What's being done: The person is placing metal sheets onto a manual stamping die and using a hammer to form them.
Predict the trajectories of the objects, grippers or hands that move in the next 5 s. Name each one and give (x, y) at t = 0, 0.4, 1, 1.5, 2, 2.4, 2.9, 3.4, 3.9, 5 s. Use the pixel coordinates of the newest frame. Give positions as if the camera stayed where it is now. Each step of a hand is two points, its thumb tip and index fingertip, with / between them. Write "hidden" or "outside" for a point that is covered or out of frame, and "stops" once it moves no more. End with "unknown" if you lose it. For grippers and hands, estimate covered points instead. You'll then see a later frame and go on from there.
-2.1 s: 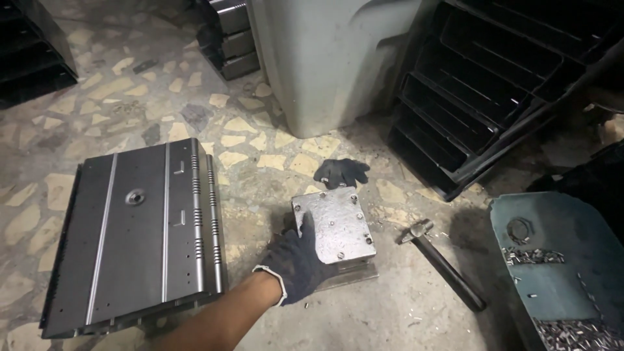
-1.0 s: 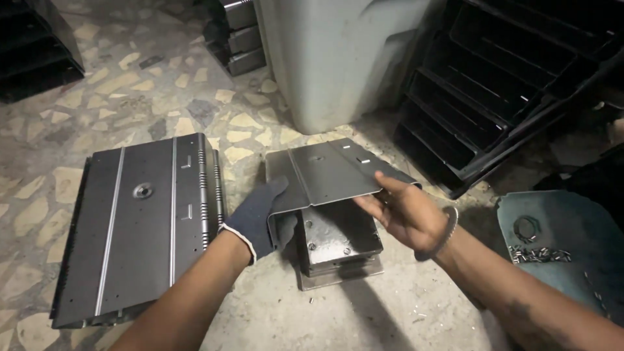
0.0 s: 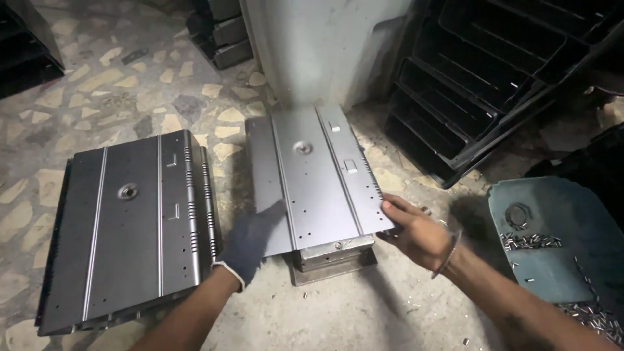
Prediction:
gray ribbed metal sheet: (312, 175) (304, 160) (305, 161) (305, 162) (303, 171) (302, 170) (301, 172) stops
hammer with dark handle: (433, 226) (433, 226) (433, 226) (433, 226) (433, 226) (433, 226) (433, 226) (433, 226) (433, 226) (420, 219)
left hand: (278, 214)/(284, 207) (276, 200)/(274, 202) (277, 200)/(271, 203) (277, 199)/(273, 203) (278, 206)/(278, 204) (274, 212)/(277, 212) (270, 215)/(275, 208) (271, 215)/(277, 208) (276, 207)/(274, 213) (267, 218)/(275, 208)
right hand: (386, 204)/(375, 197) (370, 213)/(364, 190) (369, 218)/(366, 191) (368, 217)/(366, 192) (370, 214)/(365, 194) (370, 214)/(364, 193) (369, 213)/(363, 194) (370, 214)/(363, 194) (370, 214)/(365, 194) (412, 238)/(424, 253)

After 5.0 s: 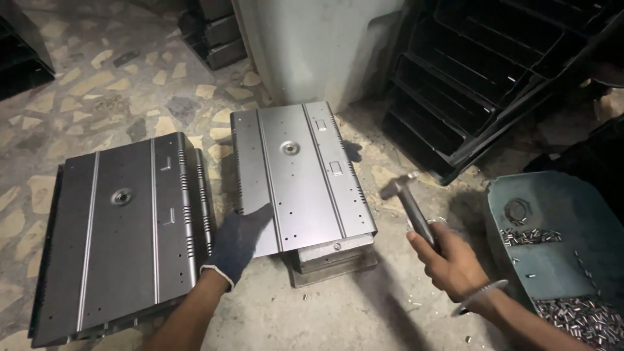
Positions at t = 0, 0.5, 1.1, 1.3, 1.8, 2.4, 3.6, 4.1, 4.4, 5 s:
hammer with dark handle: (416, 216) (399, 244) (403, 241) (482, 162) (403, 229) (553, 81) (413, 209) (418, 233) stops
left hand: (264, 217)/(272, 207) (268, 209)/(272, 205) (269, 211)/(271, 204) (267, 203)/(267, 205) (270, 213)/(274, 209) (272, 210)/(275, 205) (262, 219)/(275, 207) (262, 249)/(265, 206) (254, 201)/(264, 218) (255, 197)/(266, 218)
right hand: (409, 235)/(421, 250) (397, 266)/(417, 270) (410, 264)/(424, 261) (452, 211)/(456, 212) (400, 261)/(422, 262) (482, 120)/(469, 122) (410, 231)/(429, 234) (518, 242)/(525, 244) (538, 304)/(536, 305) unknown

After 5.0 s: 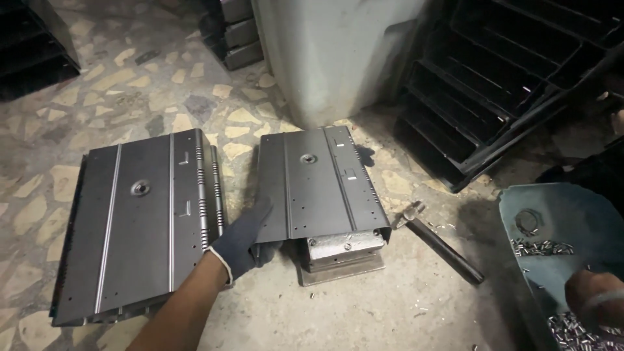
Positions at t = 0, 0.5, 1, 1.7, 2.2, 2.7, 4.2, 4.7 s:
gray ribbed metal sheet: (317, 181) (320, 131) (327, 117) (324, 118) (326, 121) (325, 125) (329, 138) (321, 175)
left hand: (268, 198)/(278, 220) (267, 138)/(250, 111) (271, 148)/(253, 114) (260, 127)/(253, 122) (254, 143)/(261, 123) (260, 139)/(254, 126) (269, 185)/(264, 139) (264, 185)/(284, 212)

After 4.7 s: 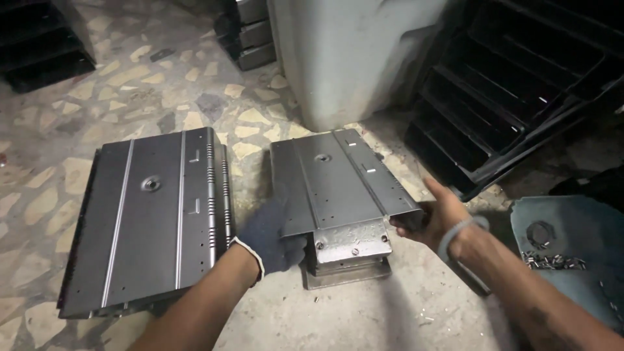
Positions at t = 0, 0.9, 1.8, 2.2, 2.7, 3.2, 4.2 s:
left hand: (281, 186)/(298, 214) (303, 210)/(301, 209) (304, 204)/(305, 208) (299, 216)/(306, 204) (304, 202)/(305, 205) (304, 205)/(305, 209) (305, 206)/(303, 214)
right hand: (427, 177)/(403, 204) (386, 200)/(406, 208) (390, 203)/(407, 211) (388, 204)/(409, 211) (389, 205)/(407, 213) stops

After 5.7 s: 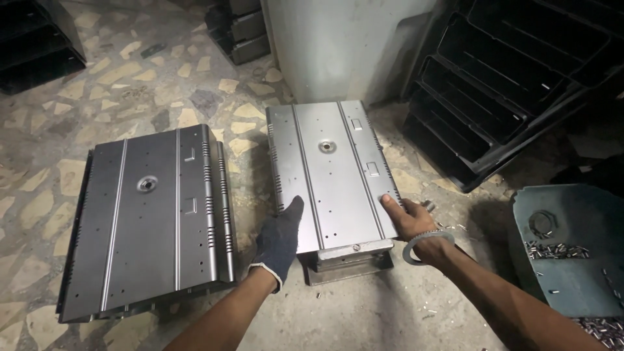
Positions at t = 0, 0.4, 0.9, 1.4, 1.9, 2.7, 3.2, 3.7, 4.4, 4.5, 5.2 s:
hammer with dark handle: (439, 222) (439, 222) (439, 222) (439, 222) (439, 222) (441, 237) (369, 187) (484, 132) (501, 151) (430, 163) (365, 218)
left hand: (296, 211)/(298, 207) (294, 214)/(298, 204) (298, 198)/(295, 216) (298, 198)/(296, 216) (297, 201)/(297, 218) (303, 204)/(303, 203) (303, 197)/(298, 206) (300, 204)/(296, 206) (303, 196)/(298, 207) stops
right hand: (386, 198)/(404, 205) (384, 198)/(395, 207) (383, 198)/(394, 209) (384, 197)/(389, 210) (384, 193)/(405, 202) (434, 246)/(446, 250) (367, 221)/(382, 225) (419, 161)/(414, 162) (453, 145)/(444, 140) (402, 204)/(403, 202) (370, 251)/(387, 257)

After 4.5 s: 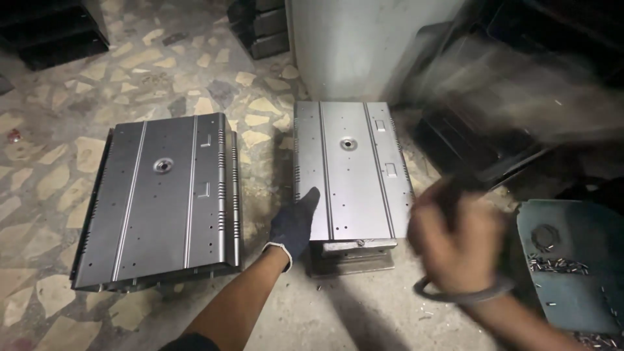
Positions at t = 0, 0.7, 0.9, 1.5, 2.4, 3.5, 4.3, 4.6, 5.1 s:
gray ribbed metal sheet: (353, 169) (356, 169) (353, 168) (355, 168) (355, 169) (354, 170) (352, 174) (351, 174) (364, 145)
hammer with dark handle: (468, 166) (383, 217) (378, 196) (399, 170) (396, 174) (450, 222) (445, 264) stops
left hand: (317, 191)/(307, 204) (318, 192)/(311, 203) (316, 195)/(307, 199) (313, 198)/(307, 190) (312, 198)/(303, 196) (316, 199)/(305, 194) (313, 187)/(314, 208) (311, 188)/(316, 213) (301, 140)/(308, 155)
right hand: (425, 206)/(426, 204) (381, 251)/(398, 259) (376, 232)/(396, 241) (380, 207)/(394, 209) (376, 214)/(395, 216) (444, 239)/(459, 238) unknown

